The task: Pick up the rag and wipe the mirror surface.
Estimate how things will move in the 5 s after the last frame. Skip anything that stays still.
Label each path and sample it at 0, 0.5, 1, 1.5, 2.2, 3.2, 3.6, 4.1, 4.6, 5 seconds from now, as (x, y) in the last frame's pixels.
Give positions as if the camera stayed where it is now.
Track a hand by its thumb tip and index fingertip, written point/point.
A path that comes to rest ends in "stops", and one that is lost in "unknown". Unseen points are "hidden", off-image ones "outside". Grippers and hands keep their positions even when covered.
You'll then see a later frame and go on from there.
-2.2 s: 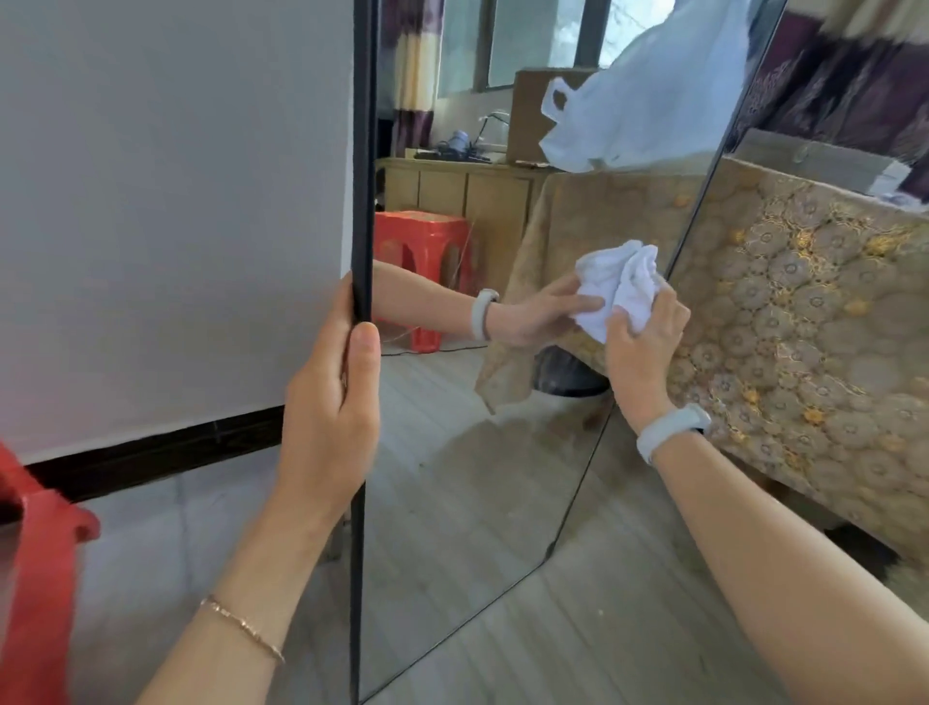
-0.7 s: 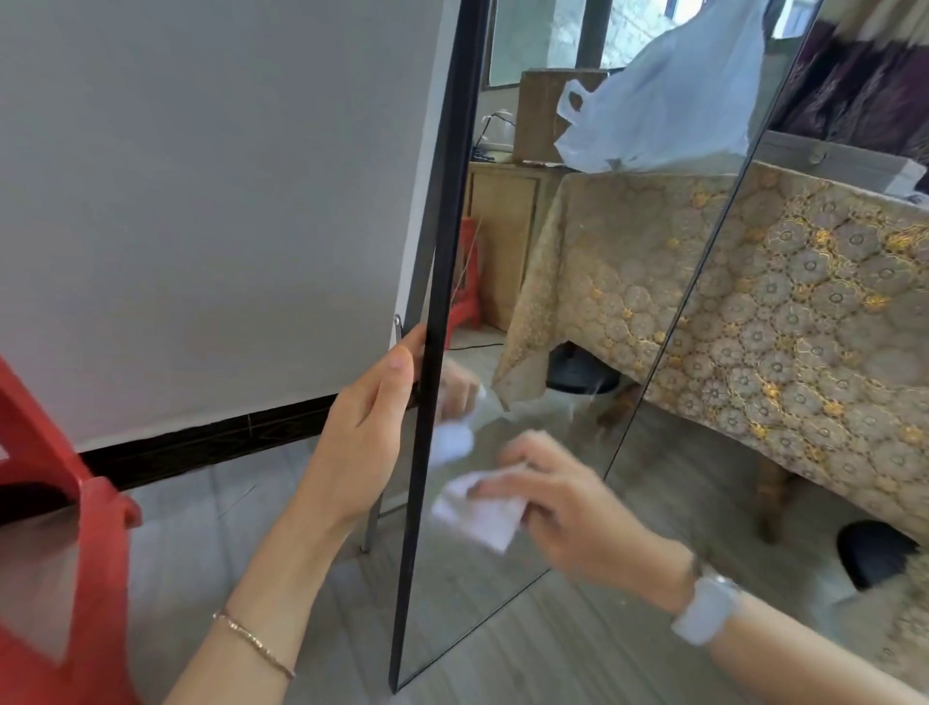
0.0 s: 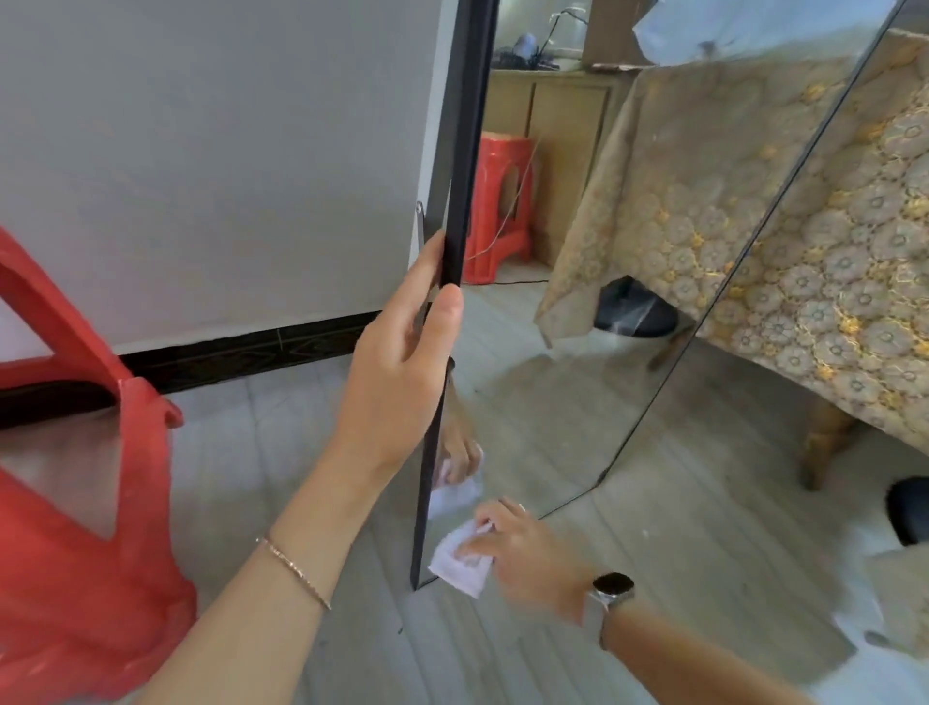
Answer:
white rag: (462, 558) (602, 307) (687, 332) (519, 549) (577, 498) (638, 413) (613, 414) (608, 465) (563, 475) (789, 224)
black-framed standing mirror: (602, 189) (602, 202) (599, 200) (583, 214) (585, 216) (607, 183) stops
left hand: (455, 285)/(452, 225) (452, 313)/(473, 320) (453, 316)/(471, 323) (444, 316)/(465, 313) (452, 320)/(465, 318) (470, 371)/(442, 327) (583, 425)/(584, 390) (624, 484)/(617, 461) (569, 385)/(581, 417) (558, 188)/(559, 175)
right hand: (496, 538)/(457, 544) (605, 316)/(594, 290) (691, 364)/(679, 333) (544, 552)/(512, 539) (607, 498)/(579, 484) (647, 404)/(635, 404) (656, 403)/(645, 410) (679, 353)/(671, 334) (581, 459)/(583, 439) (837, 202)/(840, 198)

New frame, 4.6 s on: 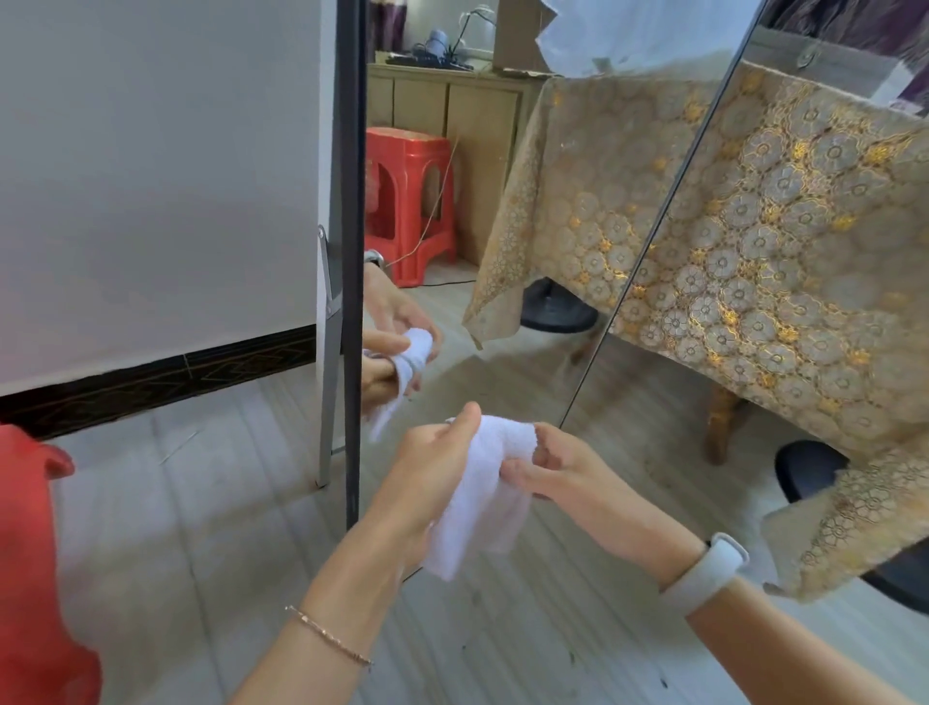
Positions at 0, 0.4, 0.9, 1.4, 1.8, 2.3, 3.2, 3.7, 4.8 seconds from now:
white rag: (479, 487) (663, 236) (483, 53) (626, 265) (446, 424) (588, 328) (516, 429) (451, 564) (534, 489)
black-framed standing mirror: (508, 204) (508, 204) (509, 163) (503, 195) (486, 219) (491, 247) (461, 355) (460, 359) (451, 385)
left hand: (479, 399)/(494, 428) (423, 224)/(428, 210) (308, 31)/(393, 96) (527, 227)/(519, 221) (350, 302)/(365, 267) (353, 376)/(370, 349) (352, 483)/(361, 506) (350, 486)/(358, 519) (360, 517)/(364, 542)
right hand: (495, 469)/(497, 450) (697, 218)/(701, 214) (483, 77)/(489, 15) (636, 253)/(639, 221) (440, 437)/(427, 413) (590, 324)/(607, 301) (515, 438)/(517, 418) (468, 539)/(459, 528) (548, 492)/(551, 478)

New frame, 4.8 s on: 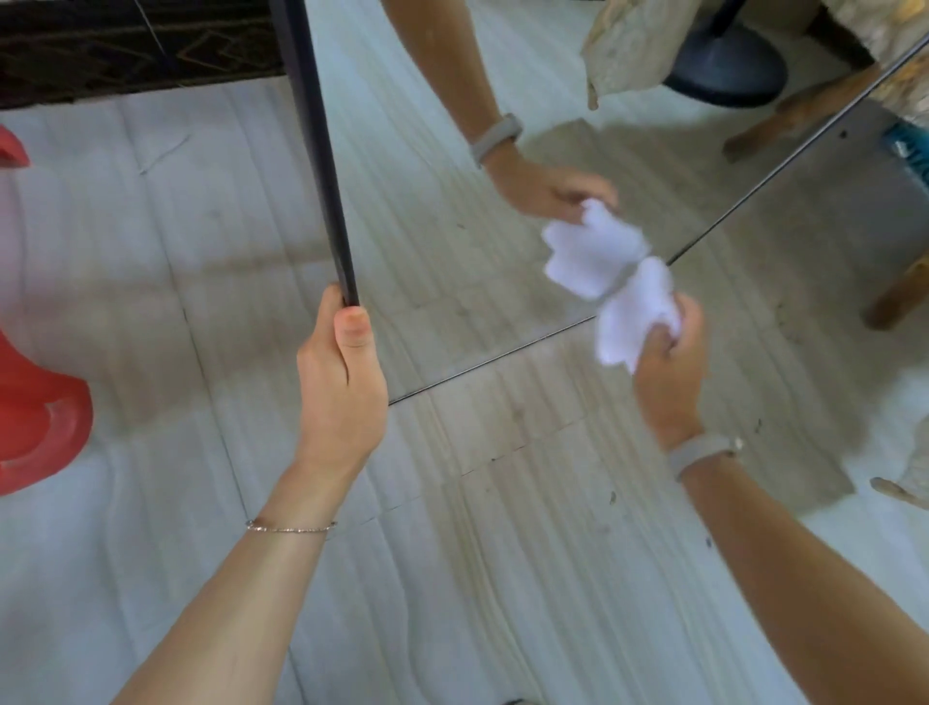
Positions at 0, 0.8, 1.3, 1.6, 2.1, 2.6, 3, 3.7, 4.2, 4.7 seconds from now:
white rag: (637, 313) (411, 476) (438, 388) (334, 543) (327, 497) (345, 449) (516, 353) (497, 412) (101, 558) hidden
black-framed standing mirror: (552, 116) (551, 122) (562, 128) (572, 113) (594, 117) (631, 61) (650, 40) (641, 46) outside outside
left hand: (356, 298)/(365, 338) (347, 291)/(361, 338) (353, 304)/(385, 327) (364, 303)/(374, 338) (356, 296)/(383, 338) (362, 293)/(381, 370) (361, 292)/(354, 353) (349, 304)/(363, 344) (289, 326)/(296, 274) unknown
right hand: (662, 322)/(666, 302) (447, 442)/(444, 435) (416, 416)/(409, 397) (365, 477)/(347, 474) (390, 450)/(361, 448) (393, 425)/(377, 421) (555, 342)/(563, 314) (539, 403)/(518, 387) (295, 487)/(254, 486) unknown

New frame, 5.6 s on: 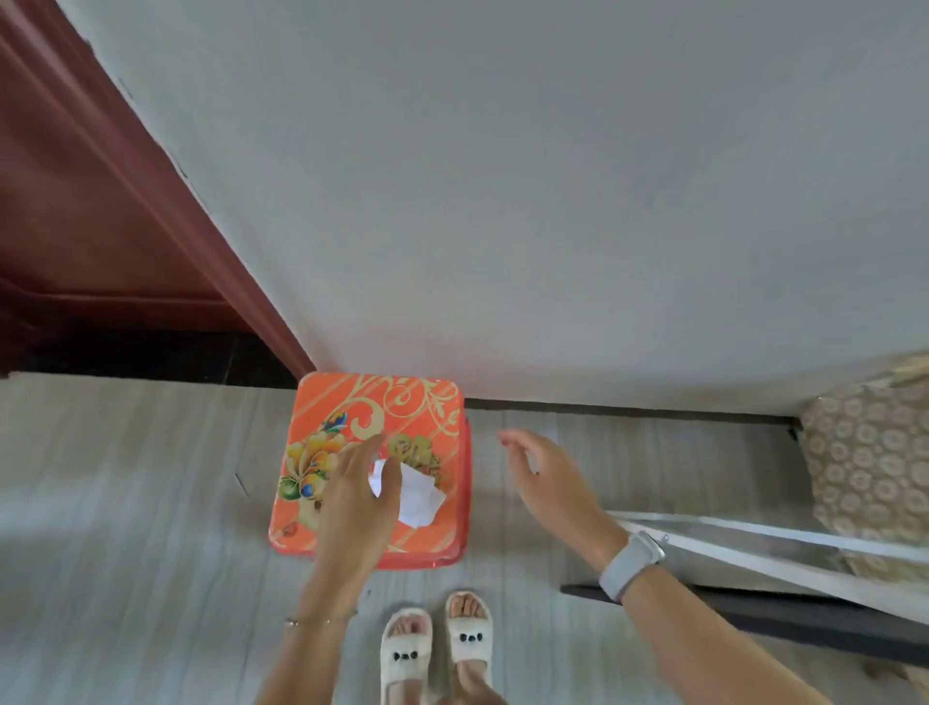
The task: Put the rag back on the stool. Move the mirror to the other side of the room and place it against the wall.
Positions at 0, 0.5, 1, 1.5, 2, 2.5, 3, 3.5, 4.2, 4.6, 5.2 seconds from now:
black-framed standing mirror: (813, 618) (813, 618) outside hidden hidden hidden hidden hidden hidden hidden hidden
left hand: (388, 457)/(384, 430) (833, 400)/(830, 342) outside outside outside outside outside outside unknown
right hand: (502, 440)/(488, 431) outside unknown

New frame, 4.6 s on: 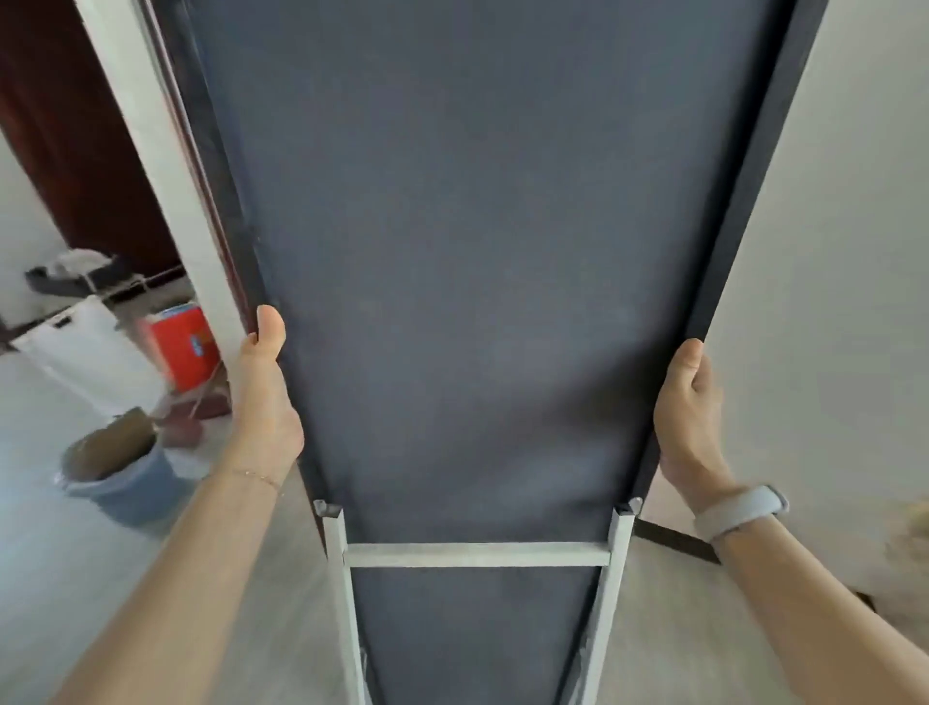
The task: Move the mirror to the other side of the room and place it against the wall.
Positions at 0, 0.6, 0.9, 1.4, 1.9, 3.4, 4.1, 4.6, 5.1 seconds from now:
black-framed standing mirror: (479, 313) outside outside outside outside outside outside outside outside
left hand: (271, 295)/(289, 309) outside outside outside outside outside outside outside outside
right hand: (690, 338)/(670, 375) (148, 253)/(154, 287) outside outside outside outside outside outside outside

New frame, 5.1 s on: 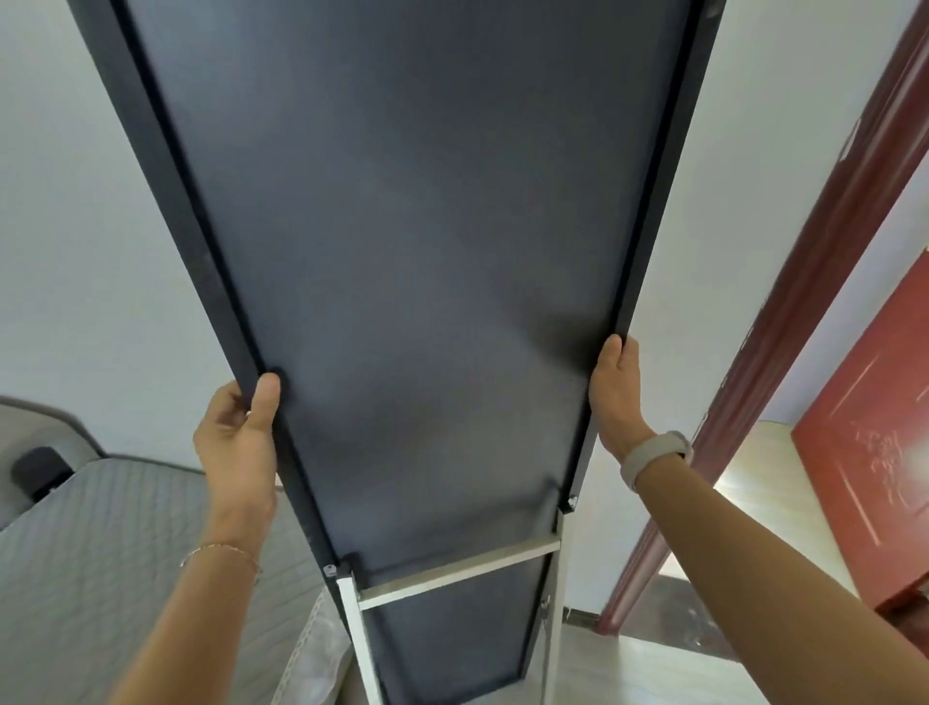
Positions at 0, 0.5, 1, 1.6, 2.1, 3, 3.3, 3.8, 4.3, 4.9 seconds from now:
black-framed standing mirror: (436, 349) (440, 333) (453, 375) (548, 413) (577, 444) (705, 345) (677, 335) (654, 286) (625, 251) (616, 242)
left hand: (273, 374)/(270, 405) (317, 371)/(317, 390) (326, 465)/(329, 502) (453, 469)/(454, 526) (510, 486)/(511, 564) (588, 218)/(547, 168) (682, 69)/(663, 11) (774, 12)/outside (734, 15)/outside (743, 22)/outside
right hand: (612, 338)/(602, 331) (472, 250)/(483, 190) (226, 275)/(373, 216) (413, 253)/(519, 198) (523, 265)/(535, 284) (715, 175)/(681, 140) (704, 160)/(675, 128) (696, 138)/(690, 87) (679, 128)/(671, 92) (678, 142)/(665, 109)

